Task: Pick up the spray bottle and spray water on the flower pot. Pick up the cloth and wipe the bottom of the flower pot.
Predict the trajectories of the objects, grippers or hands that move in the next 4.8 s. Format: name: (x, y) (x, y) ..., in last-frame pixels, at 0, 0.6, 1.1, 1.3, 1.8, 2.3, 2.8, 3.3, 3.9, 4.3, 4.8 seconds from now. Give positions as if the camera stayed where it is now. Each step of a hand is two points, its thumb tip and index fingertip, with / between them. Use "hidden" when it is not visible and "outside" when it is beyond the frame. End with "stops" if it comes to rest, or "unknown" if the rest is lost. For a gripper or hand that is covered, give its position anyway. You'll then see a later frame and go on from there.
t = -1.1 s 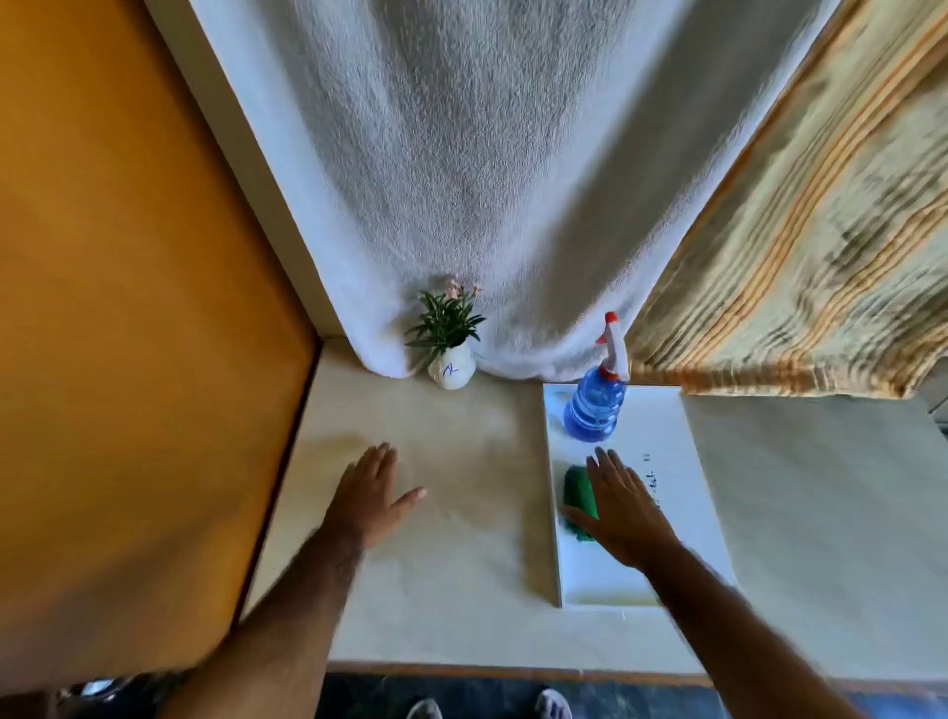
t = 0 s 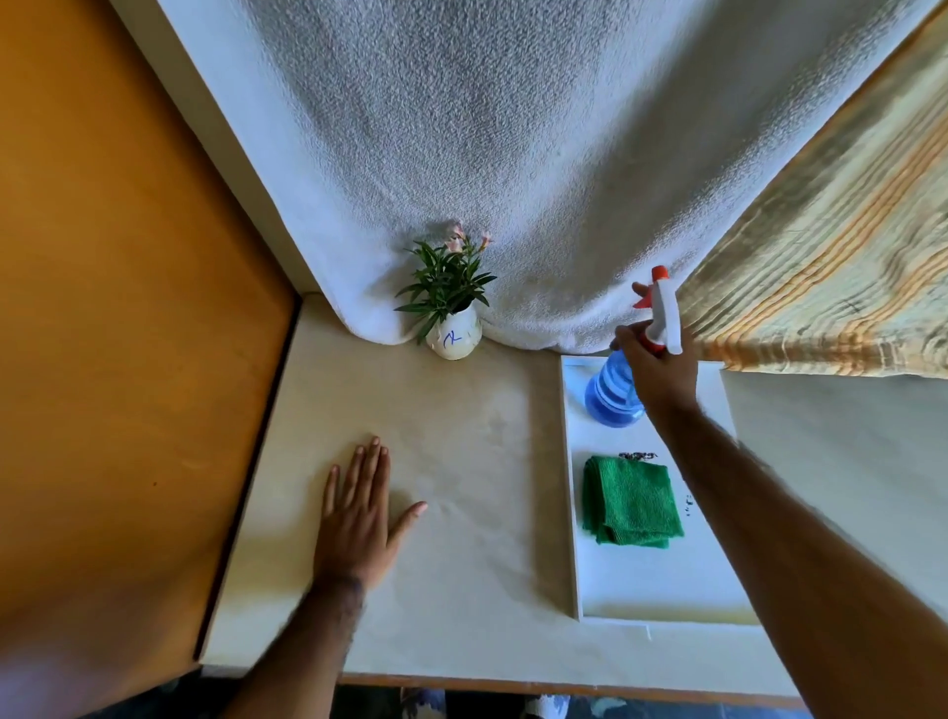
blue spray bottle: (631, 371) (518, 456) (506, 451) (505, 452) (609, 354) (637, 370) stops
folded green cloth: (631, 501) (631, 501) (631, 501) (631, 501) (631, 501) (631, 501) (631, 501) (610, 492) (439, 366) (434, 356) (431, 374)
right hand: (624, 332)/(631, 305) (478, 410)/(475, 401) (459, 386)/(474, 397) (462, 388)/(472, 396) (605, 303)/(607, 289) (627, 324)/(647, 312) (602, 518)/(640, 464) (642, 519)/(618, 466) (457, 381)/(434, 358) (452, 372)/(431, 354) (464, 382)/(429, 369)

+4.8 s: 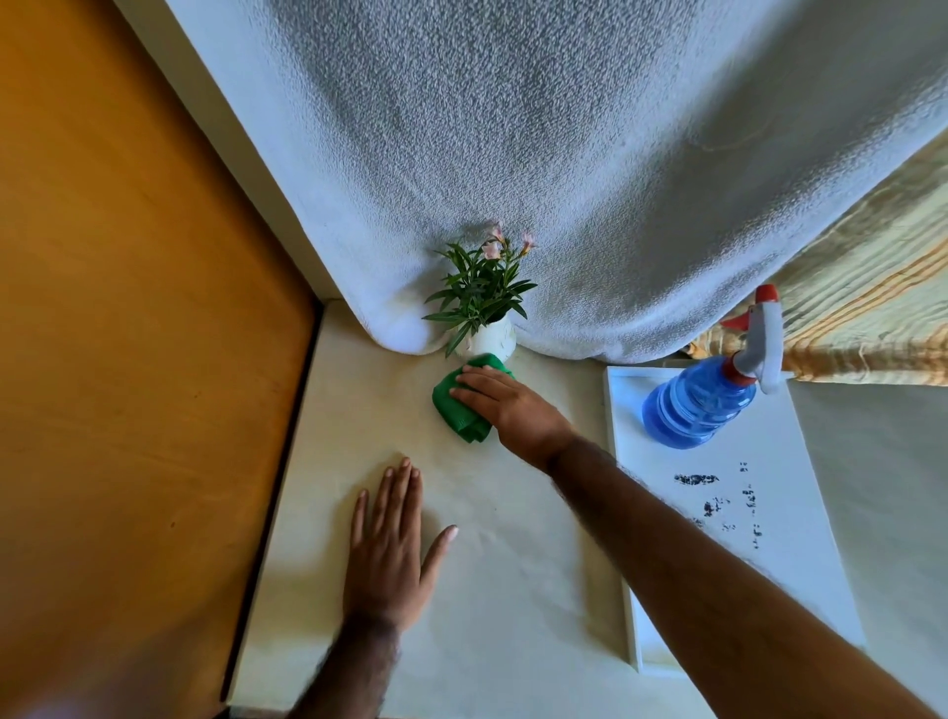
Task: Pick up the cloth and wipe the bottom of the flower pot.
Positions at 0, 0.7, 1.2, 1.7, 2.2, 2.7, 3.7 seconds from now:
folded green cloth: (470, 397) (459, 388) (451, 407) (467, 397) (458, 406) (474, 390) (679, 525)
right hand: (502, 400)/(463, 386) (480, 394)/(453, 384) (491, 414)/(448, 392) (489, 402)/(463, 392) (500, 408)/(457, 383) (486, 394)/(468, 388) (717, 547)/(683, 491)

